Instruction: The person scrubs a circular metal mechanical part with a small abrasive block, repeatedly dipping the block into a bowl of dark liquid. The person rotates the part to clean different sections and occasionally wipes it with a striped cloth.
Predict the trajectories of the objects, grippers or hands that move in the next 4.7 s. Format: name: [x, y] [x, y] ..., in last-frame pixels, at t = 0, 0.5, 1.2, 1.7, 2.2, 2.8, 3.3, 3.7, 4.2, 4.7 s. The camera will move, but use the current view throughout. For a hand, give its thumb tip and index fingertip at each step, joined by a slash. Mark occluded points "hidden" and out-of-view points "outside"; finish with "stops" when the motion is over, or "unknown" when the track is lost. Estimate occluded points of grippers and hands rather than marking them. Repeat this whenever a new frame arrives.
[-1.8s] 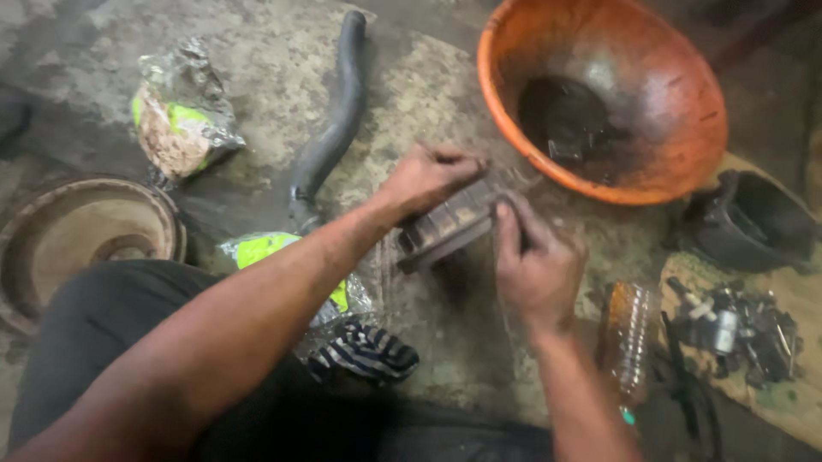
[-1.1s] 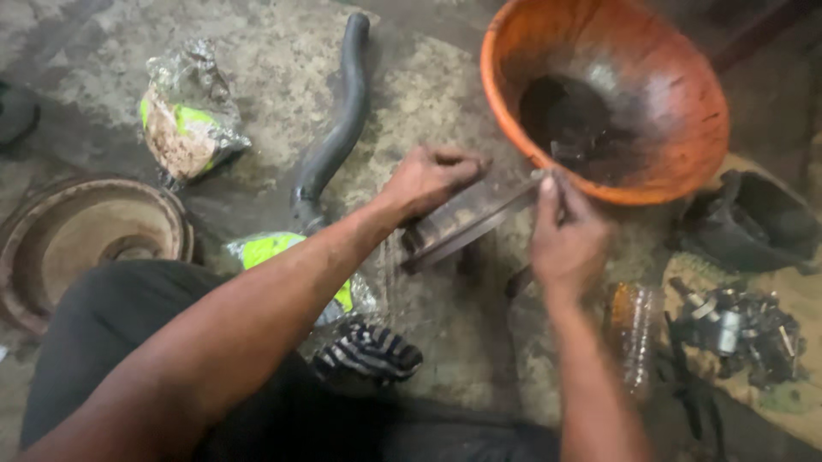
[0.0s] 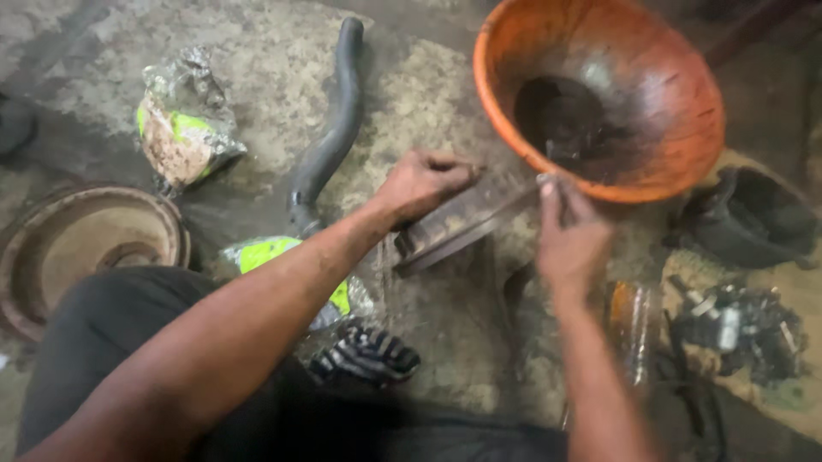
round metal brake drum: [462, 218] [459, 222] [456, 229] [467, 226] [462, 231] [449, 229] [456, 229] [448, 229] [441, 229] [439, 236]
small pale abrasive block: [545, 178] [539, 177] [549, 185] [557, 190] [546, 187] [498, 195] [514, 189] hidden hidden hidden
left hand: [467, 180]/[473, 174] [466, 176]/[472, 170] [470, 177]/[472, 173] [475, 173]/[471, 173] [495, 187]/[488, 172] [479, 172]/[477, 180] stops
right hand: [541, 186]/[550, 177] [532, 189]/[547, 183] [465, 225]/[472, 208] [564, 201]/[551, 191] [560, 191]/[553, 188] [521, 201]/[528, 187] [524, 185]/[528, 175] [495, 198]/[500, 184] [494, 209]/[500, 197] [499, 201]/[511, 194]

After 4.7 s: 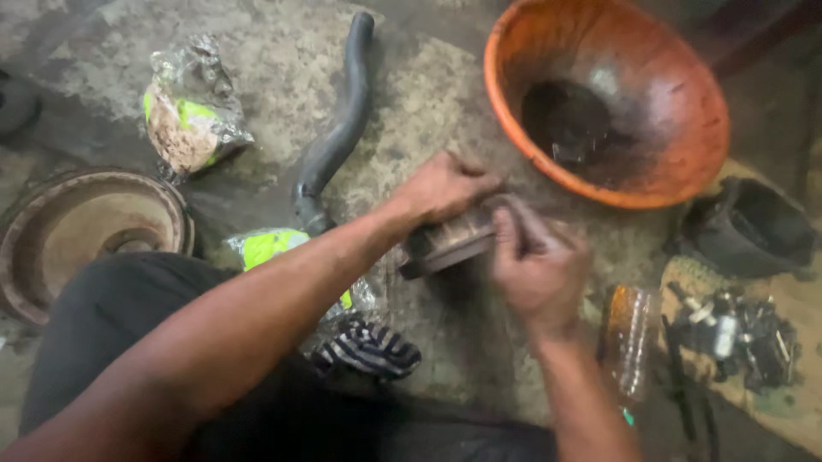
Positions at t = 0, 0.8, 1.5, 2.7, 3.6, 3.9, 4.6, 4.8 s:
round metal brake drum: [455, 236] [466, 228] [470, 230] [468, 230] [464, 232] [458, 235] [474, 226] [468, 230]
small pale abrasive block: hidden hidden [541, 180] hidden hidden hidden [510, 307] [510, 307]
black and white striped cloth: [367, 349] [367, 349] [367, 349] [367, 349] [367, 349] [367, 349] [371, 355] [464, 325]
right hand: [520, 204]/[531, 198] [543, 194]/[551, 182] [532, 189]/[551, 186] [545, 184]/[552, 174] [542, 187]/[555, 179] [534, 195]/[546, 190] [396, 361]/[408, 342] [496, 335]/[472, 298]

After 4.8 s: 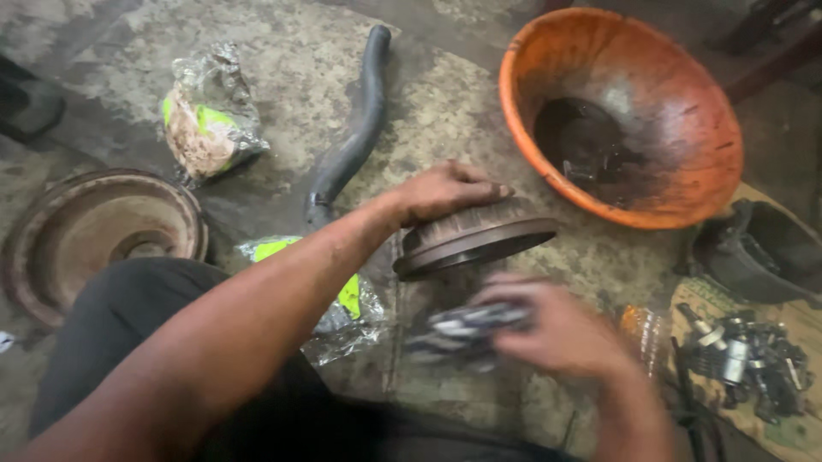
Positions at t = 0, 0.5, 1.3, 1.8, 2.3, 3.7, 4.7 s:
round metal brake drum: [474, 236] [467, 242] [476, 239] [457, 245] [466, 237] [472, 233] [478, 229]
black and white striped cloth: [469, 329] [531, 224] [544, 244] [517, 224] [560, 229] [554, 204] [374, 351]
left hand: [497, 196]/[500, 196] [501, 209]/[506, 194] [492, 197]/[501, 188] [494, 202]/[508, 189] [493, 197]/[501, 187] [491, 188]/[497, 183] [489, 178]/[490, 180]
right hand: [500, 341]/[477, 304] [533, 234]/[529, 215] [559, 231]/[562, 220] [494, 226]/[505, 218] [526, 223]/[524, 217] [541, 232]/[533, 202] [470, 307]/[474, 300]

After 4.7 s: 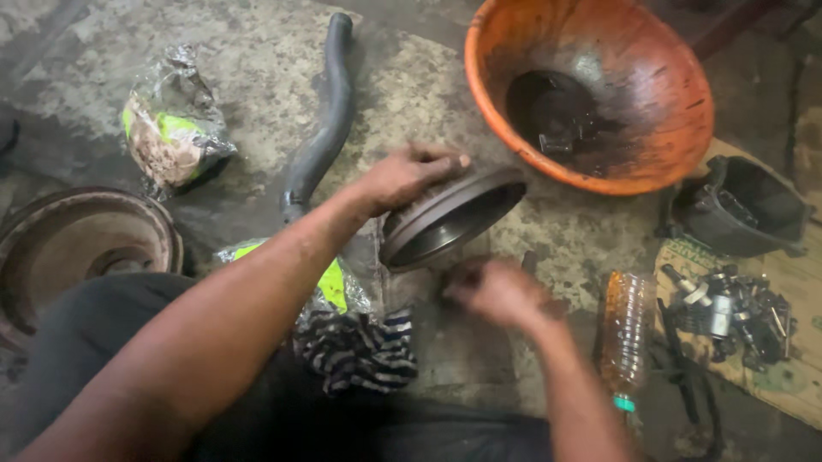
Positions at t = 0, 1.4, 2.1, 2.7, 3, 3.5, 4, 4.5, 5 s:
small pale abrasive block: hidden [531, 187] [524, 173] [502, 175] [506, 172] [512, 183] [530, 182] [536, 175] [525, 170]
left hand: [459, 163]/[461, 164] [471, 182]/[475, 172] [474, 180]/[474, 173] [470, 177]/[471, 171] [472, 183]/[476, 170] [471, 182]/[476, 171] [474, 185]/[481, 171] [470, 182]/[477, 173] [474, 187]/[481, 177]
right hand: [454, 294]/[458, 286] [538, 184]/[539, 166] [541, 186]/[543, 166] [521, 182]/[522, 169] [519, 183]/[524, 175] [529, 184]/[534, 175] [533, 182]/[536, 175] [536, 172]/[545, 169] [528, 171]/[539, 167]

